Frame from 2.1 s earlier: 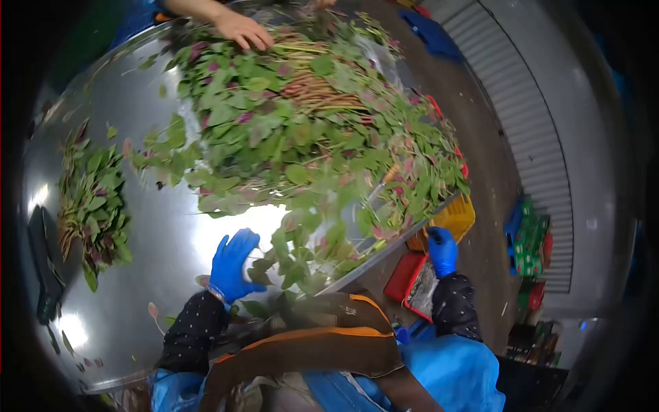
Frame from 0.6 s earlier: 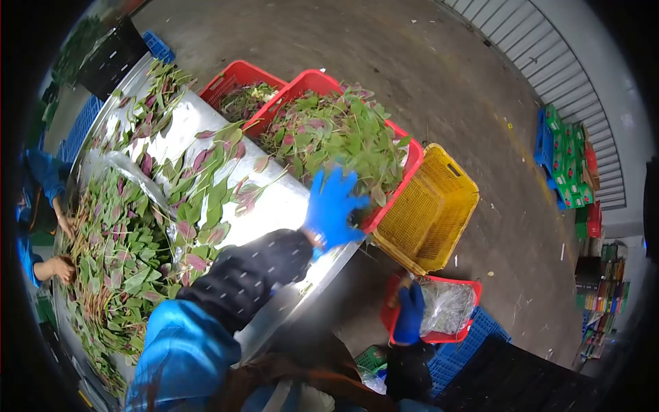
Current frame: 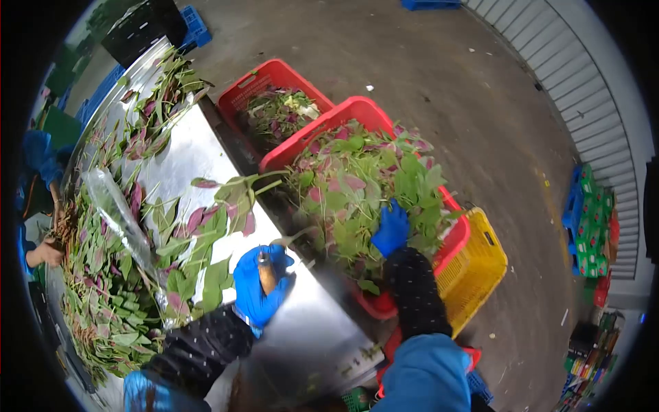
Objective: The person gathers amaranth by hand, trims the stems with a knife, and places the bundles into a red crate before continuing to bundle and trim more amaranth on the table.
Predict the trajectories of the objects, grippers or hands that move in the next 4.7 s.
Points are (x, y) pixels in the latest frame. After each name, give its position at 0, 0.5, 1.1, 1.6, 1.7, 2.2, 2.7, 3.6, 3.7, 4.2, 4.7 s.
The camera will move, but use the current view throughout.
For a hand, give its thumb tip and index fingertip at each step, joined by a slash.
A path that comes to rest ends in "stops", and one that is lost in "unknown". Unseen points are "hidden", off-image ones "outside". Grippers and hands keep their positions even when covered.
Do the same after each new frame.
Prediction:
curved knife with wooden handle: (272, 257) (272, 269) (295, 250) (218, 392) (207, 389) (199, 389) stops
heap of loose amaranth leaves: (371, 191) (360, 166) (352, 169) (297, 293) (297, 293) hidden hidden hidden hidden hidden hidden
left hand: (286, 280)/(279, 252) (281, 274)/(283, 264) (287, 282)/(283, 271) (199, 409)/(195, 399) (195, 406)/(189, 394) outside/(130, 407) (77, 341)/(71, 334) (126, 399)/(125, 394) (123, 396)/(121, 391) (67, 351)/(71, 331) (66, 337)/(61, 326)
right hand: (371, 233)/(382, 203) (308, 169)/(313, 156) (360, 233)/(357, 203) (373, 333)/(386, 302) (254, 364)/(249, 331) (70, 337)/(56, 318) (59, 294)/(55, 284) (81, 326)/(66, 305) (82, 326)/(69, 307) (69, 300)/(62, 284) (68, 301)/(59, 275)

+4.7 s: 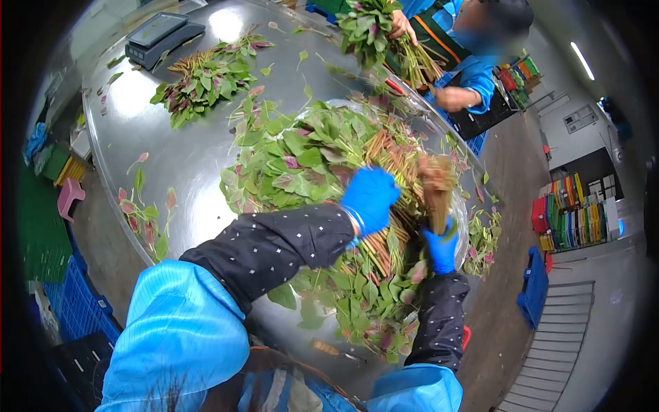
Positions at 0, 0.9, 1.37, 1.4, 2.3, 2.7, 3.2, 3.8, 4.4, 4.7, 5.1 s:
curved knife with wooden handle: (337, 351) (337, 351) (336, 352) (336, 353) (335, 355) (346, 361) (346, 340) (330, 335) (317, 368) stops
bunch of red-stemmed amaranth: (437, 211) outside (163, 312) (168, 305) (204, 374) (219, 376) (207, 387) (231, 387) hidden outside (207, 366)
left hand: (383, 206)/(392, 195) (348, 260)/(360, 239) (244, 307)/(260, 303) (245, 304)/(261, 301) (289, 344)/(285, 340) (293, 340)/(295, 340) (286, 349)/(287, 351) (298, 350)/(291, 351) (310, 374)/(320, 351) (321, 364)/(329, 337) (178, 221)/(190, 212)
right hand: (420, 228)/(437, 212) (447, 327)/(442, 315) (251, 310)/(261, 285) (255, 315)/(270, 291) (345, 365)/(355, 355) (332, 364)/(347, 355) (329, 332)/(331, 325) (324, 329)/(328, 326) (298, 369)/(383, 323) (262, 325)/(303, 310) (296, 338)/(302, 324)

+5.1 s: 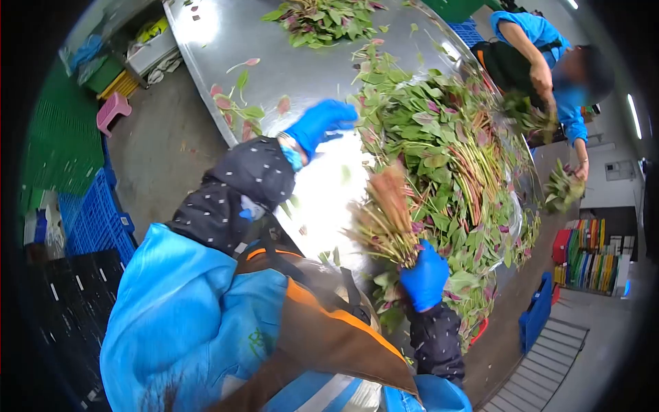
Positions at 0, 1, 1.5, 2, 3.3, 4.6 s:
bunch of red-stemmed amaranth: (399, 247) (453, 295) (437, 322) (412, 224) (403, 197) (387, 212)
left hand: (345, 110)/(353, 109) (421, 195)/(427, 190) (419, 314)/(472, 261) (363, 278)/(371, 272) (369, 249)/(364, 243) (367, 247)/(361, 255)
right hand: (404, 261)/(416, 247) (454, 328)/(439, 300) (440, 337)/(426, 321) (442, 211)/(443, 172) (374, 247)/(358, 248) (373, 258)/(366, 252)

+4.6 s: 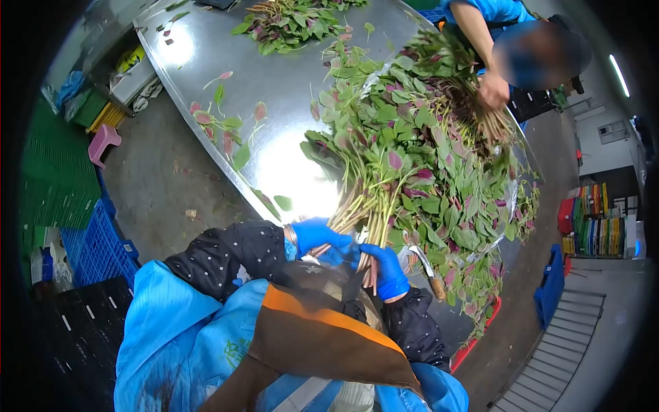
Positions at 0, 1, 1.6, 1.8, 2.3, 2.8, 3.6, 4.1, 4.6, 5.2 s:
bunch of red-stemmed amaranth: (369, 198) (418, 100) (406, 138) (392, 210) (393, 216) (391, 209) (383, 202) (383, 201) (389, 208) (402, 158)
left hand: (352, 235)/(349, 245) (403, 79)/(388, 89) (432, 220)/(436, 211) (390, 259)/(392, 244) (381, 296)/(390, 285) (381, 284)/(388, 270) (386, 278)/(398, 253) (382, 280)/(393, 258) (384, 298)/(393, 280) (360, 181)/(359, 146)
right hand: (362, 246)/(355, 242) (545, 297)/(542, 298) (481, 270)/(474, 266) (393, 253)/(380, 248) (380, 274)/(373, 262) (400, 265)/(397, 257) (421, 252)/(430, 244) (432, 234)/(438, 222) (422, 276)/(404, 262) (340, 157)/(341, 137)

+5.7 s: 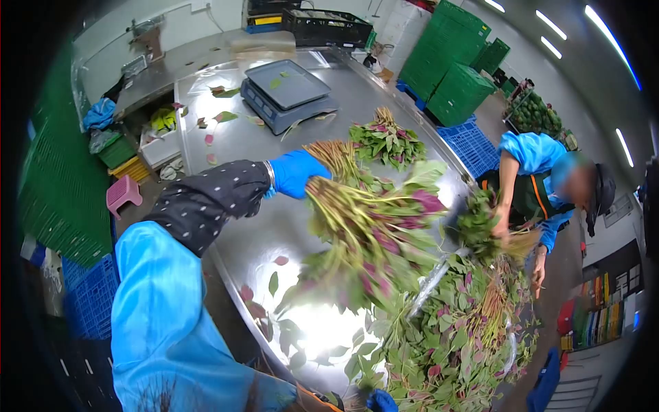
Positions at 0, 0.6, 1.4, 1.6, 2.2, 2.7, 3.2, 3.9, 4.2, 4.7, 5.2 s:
bunch of red-stemmed amaranth: (366, 221) (311, 197) stops
bunch of red-stemmed amaranth: hidden hidden (471, 320) (471, 320) (471, 320) (471, 320) (472, 328) (471, 330) (493, 333) (512, 372) (468, 407)
heap of loose amaranth leaves: hidden (372, 344) (377, 389) (390, 406) outside outside stops
left hand: (311, 195)/(326, 184) (283, 160)/(284, 137) (326, 386)/(365, 373) (354, 405)/(388, 389) outside (486, 376)/(484, 364) (493, 317)/(485, 303) (494, 319)/(487, 302) (510, 323)/(512, 312) (520, 399)/(536, 364) outside/(518, 409)
right hand: (379, 397)/(373, 391) (369, 386)/(365, 382) outside outside outside (496, 400)/(497, 394) (496, 321)/(494, 323) (500, 305)/(494, 305) (524, 319)/(520, 309) (527, 379)/(538, 357) outside

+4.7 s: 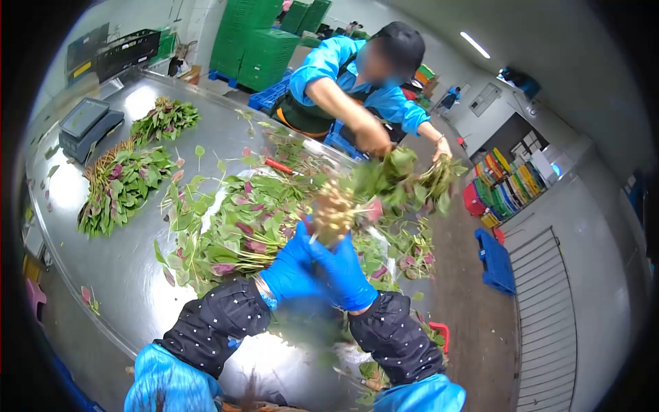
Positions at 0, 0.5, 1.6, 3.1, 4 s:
curved knife with wooden handle: (363, 380) (363, 380) (272, 372) (286, 392) hidden
bunch of red-stemmed amaranth: (324, 252) (198, 306) (182, 346) (179, 354) (288, 356)
left hand: (344, 281)/(332, 218) (199, 310)/(201, 271) (219, 354)/(221, 347) (179, 383)/(202, 347) (128, 295)/(131, 279)
right hand: (306, 241)/(320, 207) (229, 373)/(236, 284) (276, 388)/(280, 381) (301, 399)/(304, 386) (290, 373)/(291, 360)

